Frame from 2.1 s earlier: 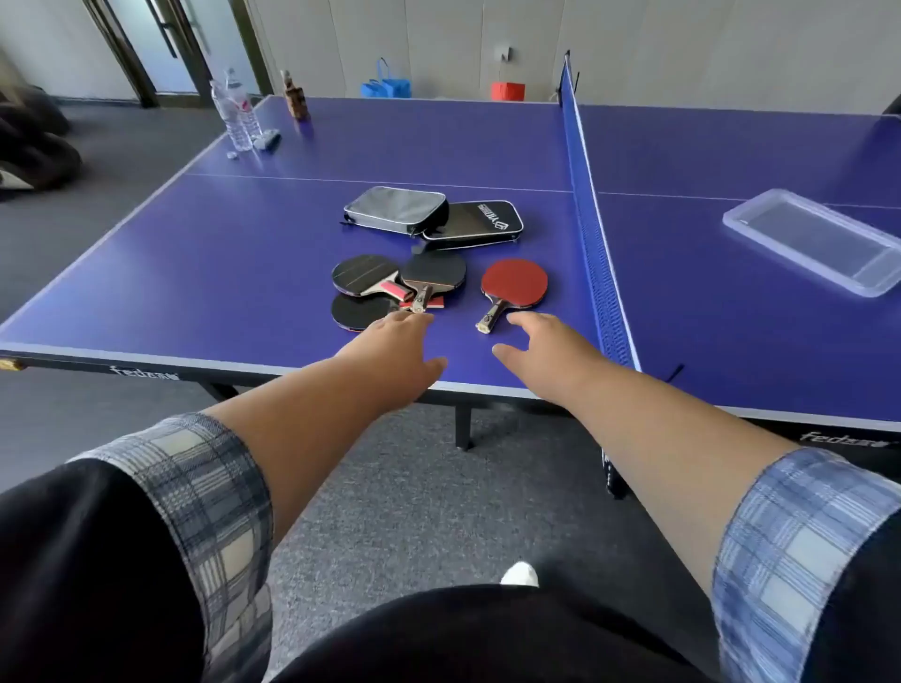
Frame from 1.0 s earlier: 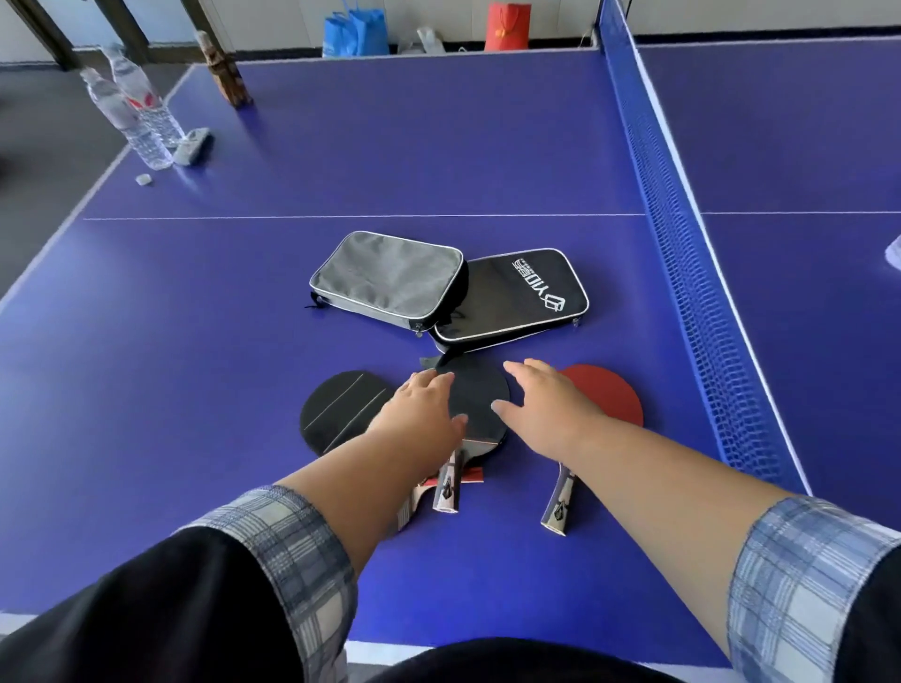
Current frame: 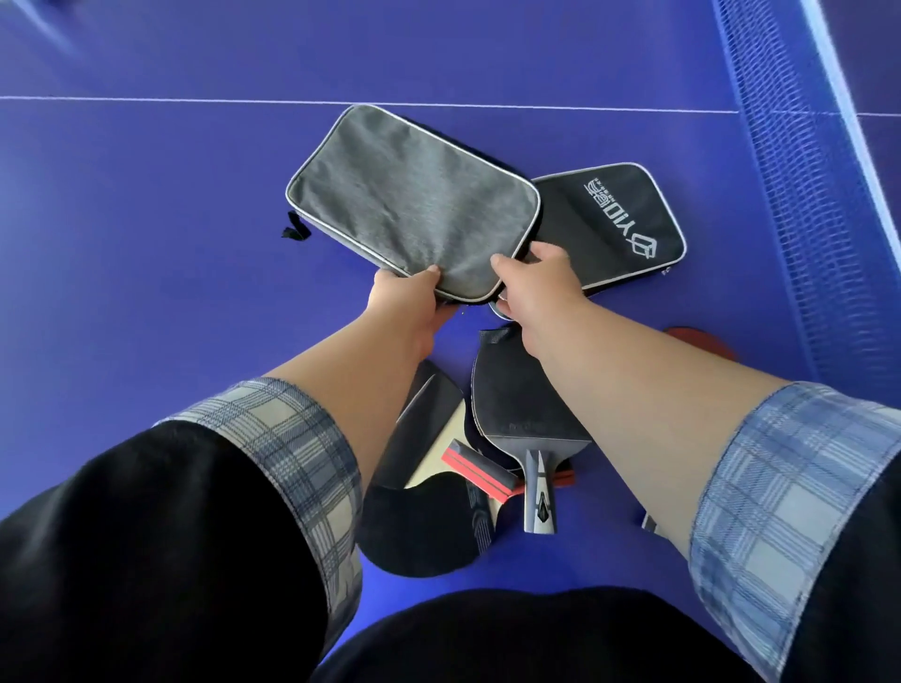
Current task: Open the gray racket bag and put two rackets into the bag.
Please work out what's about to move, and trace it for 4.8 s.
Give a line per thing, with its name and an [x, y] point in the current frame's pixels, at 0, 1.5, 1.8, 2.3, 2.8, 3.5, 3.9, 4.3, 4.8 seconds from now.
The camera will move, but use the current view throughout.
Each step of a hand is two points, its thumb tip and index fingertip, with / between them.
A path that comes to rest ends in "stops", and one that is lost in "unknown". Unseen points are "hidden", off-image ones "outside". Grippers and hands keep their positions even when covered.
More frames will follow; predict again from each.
gray racket bag: [414, 200] [557, 419] [570, 446] [488, 428] [459, 418] [452, 401] stops
red-faced racket: [697, 342] [697, 342] [697, 342] [697, 342] [697, 342] [697, 342] [684, 389] [663, 364] [540, 380]
left hand: [439, 272]/[426, 272] [598, 543]/[626, 478] [549, 514]/[610, 466] [381, 506]/[395, 430] [406, 516]/[414, 445] [590, 532]/[596, 461] [692, 497]/[683, 448] [664, 419]/[658, 402] [516, 420]/[503, 429]
right hand: [488, 251]/[517, 243] [660, 514]/[610, 510] [618, 527]/[634, 510] [546, 465]/[556, 397] [438, 484]/[488, 401] [664, 499]/[715, 494] [687, 506]/[687, 504] [692, 529]/[694, 519] [543, 508]/[568, 505]

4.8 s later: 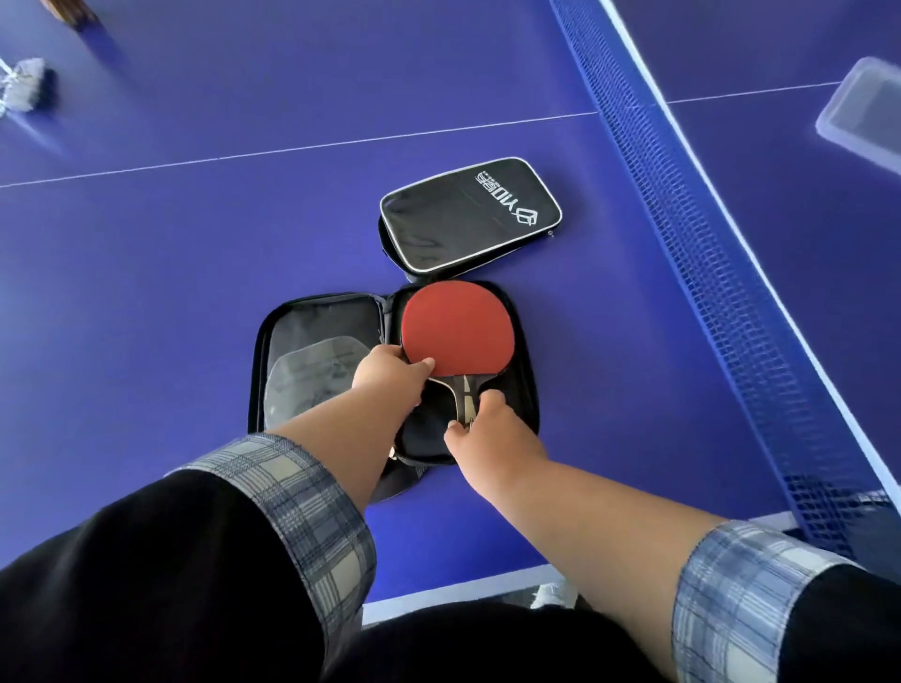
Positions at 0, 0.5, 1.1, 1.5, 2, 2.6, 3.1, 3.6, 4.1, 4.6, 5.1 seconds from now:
gray racket bag: [383, 331] [383, 331] [382, 376] [386, 375] [377, 372] [370, 370] [402, 378] [396, 367] stops
red-faced racket: [458, 334] [469, 337] [439, 324] stops
black racket with gray handle: hidden hidden hidden hidden hidden [513, 348] [595, 343] [544, 329] [483, 322] [475, 334] [471, 331]
left hand: [430, 357]/[423, 369] [436, 370]/[414, 328] [489, 462]/[494, 377] [481, 454]/[496, 379] [459, 435]/[474, 365] [452, 423]/[467, 360] [494, 439]/[513, 377] [520, 456]/[511, 391] [464, 373]/[458, 361] [440, 367]/[441, 371] [298, 359]/[282, 345]
right hand: [455, 418]/[479, 417] [508, 369]/[534, 374] [516, 402]/[496, 381] [512, 409]/[495, 383] [503, 401]/[492, 397] [498, 419]/[500, 421] [601, 423]/[616, 417] [555, 409]/[566, 402] [486, 399]/[502, 396] [468, 422]/[496, 428] [460, 392]/[501, 347]

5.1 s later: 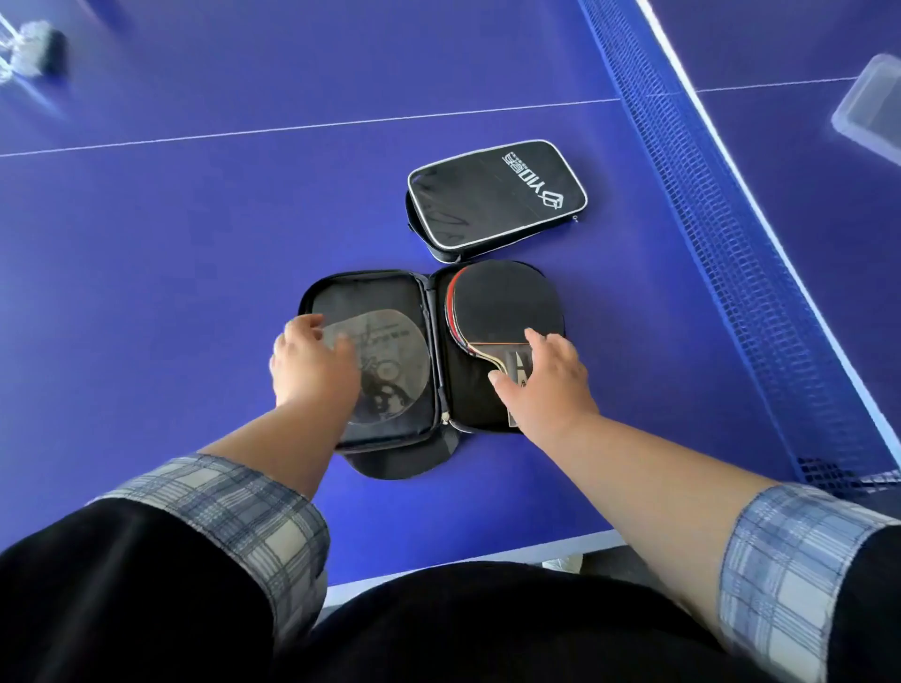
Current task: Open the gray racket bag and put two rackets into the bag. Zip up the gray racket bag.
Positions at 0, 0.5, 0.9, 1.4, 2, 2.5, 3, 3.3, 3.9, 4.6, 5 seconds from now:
gray racket bag: [432, 355] [422, 349] [491, 291] [507, 331] [514, 331] [585, 341] [601, 343] [599, 332] [581, 317] [577, 319] [589, 302]
black racket with gray handle: [507, 311] [503, 310] [532, 378] hidden hidden hidden hidden hidden hidden hidden hidden
left hand: [336, 335]/[318, 321] [317, 366]/[311, 367] [516, 343]/[505, 301] [504, 448]/[507, 399] [518, 424]/[518, 360] [555, 435]/[556, 361] [523, 412]/[526, 426] [519, 384]/[510, 402] [541, 432]/[537, 405] [529, 405]/[537, 416] [558, 350]/[567, 386]
right hand: [495, 371]/[533, 328] [488, 370]/[515, 329] [557, 273]/[527, 297] [556, 371]/[565, 375] [576, 361]/[583, 367] [636, 379]/[638, 379] [637, 386]/[635, 390] [604, 388]/[609, 390] [577, 359]/[580, 373] [545, 410]/[545, 413] [573, 405]/[575, 400]

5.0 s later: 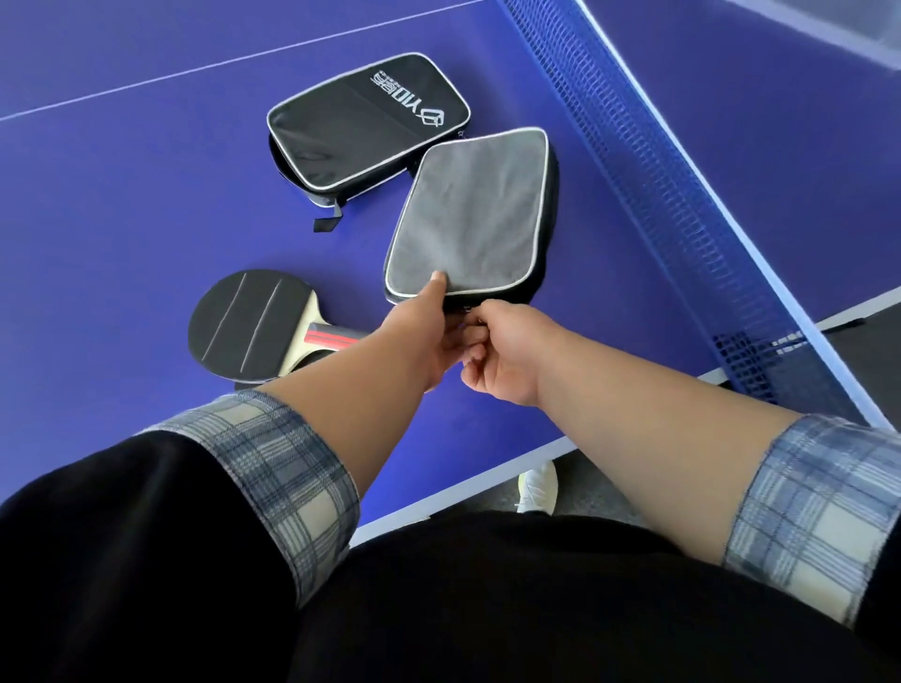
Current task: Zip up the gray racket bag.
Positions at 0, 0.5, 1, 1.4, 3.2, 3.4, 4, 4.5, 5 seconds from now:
gray racket bag: [473, 215] [430, 240] [415, 256] [404, 271] [409, 254] [406, 260] [458, 240] [454, 258] [489, 264]
left hand: [449, 273]/[467, 310] [380, 293]/[403, 309] [451, 304]/[463, 337] [416, 333]/[416, 348] [440, 286]/[448, 290] [454, 269]/[449, 299] [500, 288]/[472, 295] [453, 320]/[424, 310] [509, 335]/[462, 303]
right hand: [473, 328]/[469, 321] [495, 328]/[494, 324] [468, 343]/[469, 340] [481, 326]/[475, 321] [567, 262]/[571, 280] [566, 297]/[571, 303] [623, 260]/[619, 268] [591, 305]/[607, 321] [596, 286]/[564, 270]

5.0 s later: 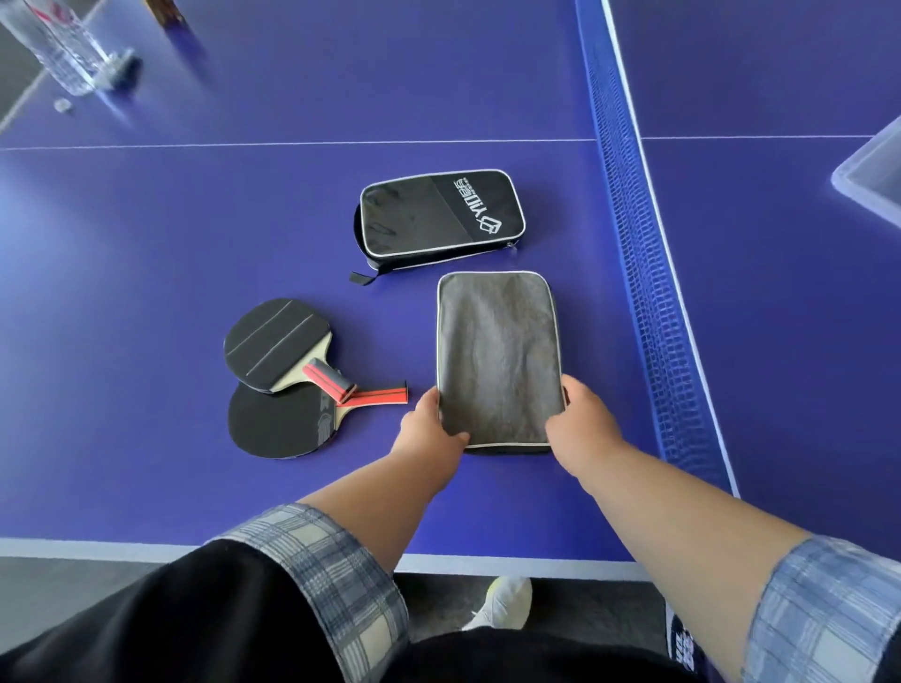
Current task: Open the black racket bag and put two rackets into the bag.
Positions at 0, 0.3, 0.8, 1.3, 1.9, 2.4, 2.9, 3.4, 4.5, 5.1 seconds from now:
gray racket bag: [498, 360] [568, 372] [588, 354] [588, 354] [588, 354] [588, 354] [588, 354] [588, 354] [588, 354] hidden
black racket bag with white logo: [441, 217] [441, 217] [441, 217] [434, 208] [433, 213] [355, 273] [396, 316] [533, 332] [540, 362] [528, 366]
left hand: [465, 433]/[441, 388] [508, 447]/[499, 401] [407, 372]/[402, 339] [343, 231]/[337, 220] [367, 236]/[359, 239] [266, 280]/[281, 286] [364, 429]/[360, 396] [540, 474]/[538, 414] [420, 417]/[408, 373] [330, 420]/[346, 408]
right hand: [562, 421]/[537, 394] [623, 438]/[608, 397] [472, 334]/[493, 309] [392, 238]/[444, 240] [404, 264]/[459, 255] [388, 328]/[416, 293] [342, 374]/[364, 376] [464, 396]/[504, 366] [653, 428]/[693, 365] [368, 418]/[375, 380]

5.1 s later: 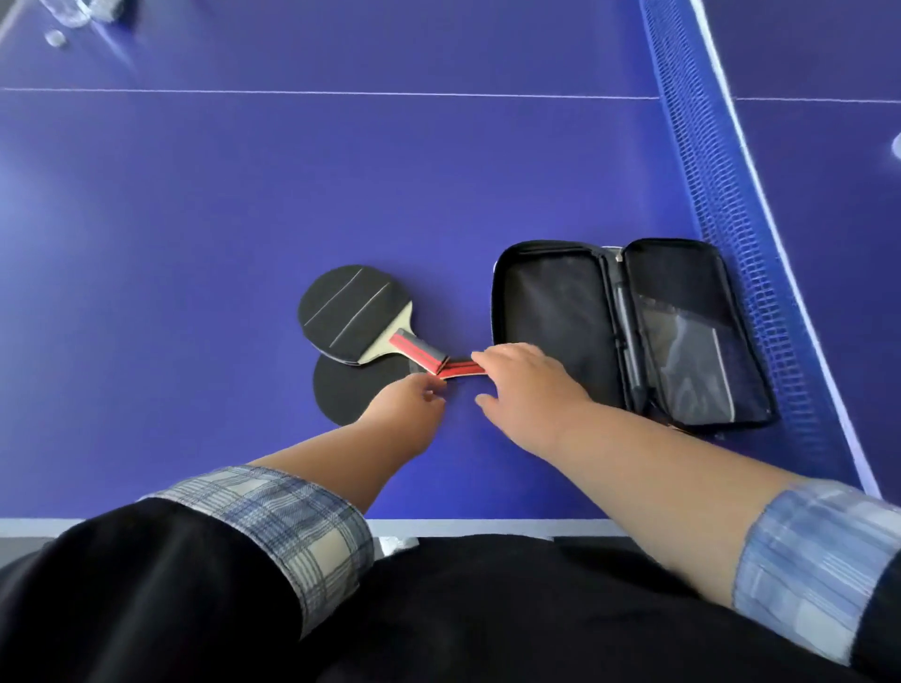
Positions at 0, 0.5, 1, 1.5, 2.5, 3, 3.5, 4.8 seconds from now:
striped black racket with red handle: [358, 315] [354, 314] [433, 271] [557, 310] [571, 317] stops
plain black racket with red handle: [355, 387] [355, 387] [355, 387] [355, 387] [349, 377] [465, 285] [564, 294] [548, 309]
left hand: [433, 394]/[443, 382] [323, 335]/[312, 348] [381, 273]/[381, 269] [506, 315]/[514, 314] [309, 354]/[306, 357] [413, 278]/[410, 253] [505, 302]/[513, 289] [515, 355]/[483, 336]
right hand: [479, 392]/[477, 353] [419, 377]/[441, 340] [458, 347]/[471, 350] [551, 394]/[574, 404] [449, 382]/[434, 378] [500, 365]/[515, 374] [555, 362]/[584, 385] [693, 414]/[698, 413]

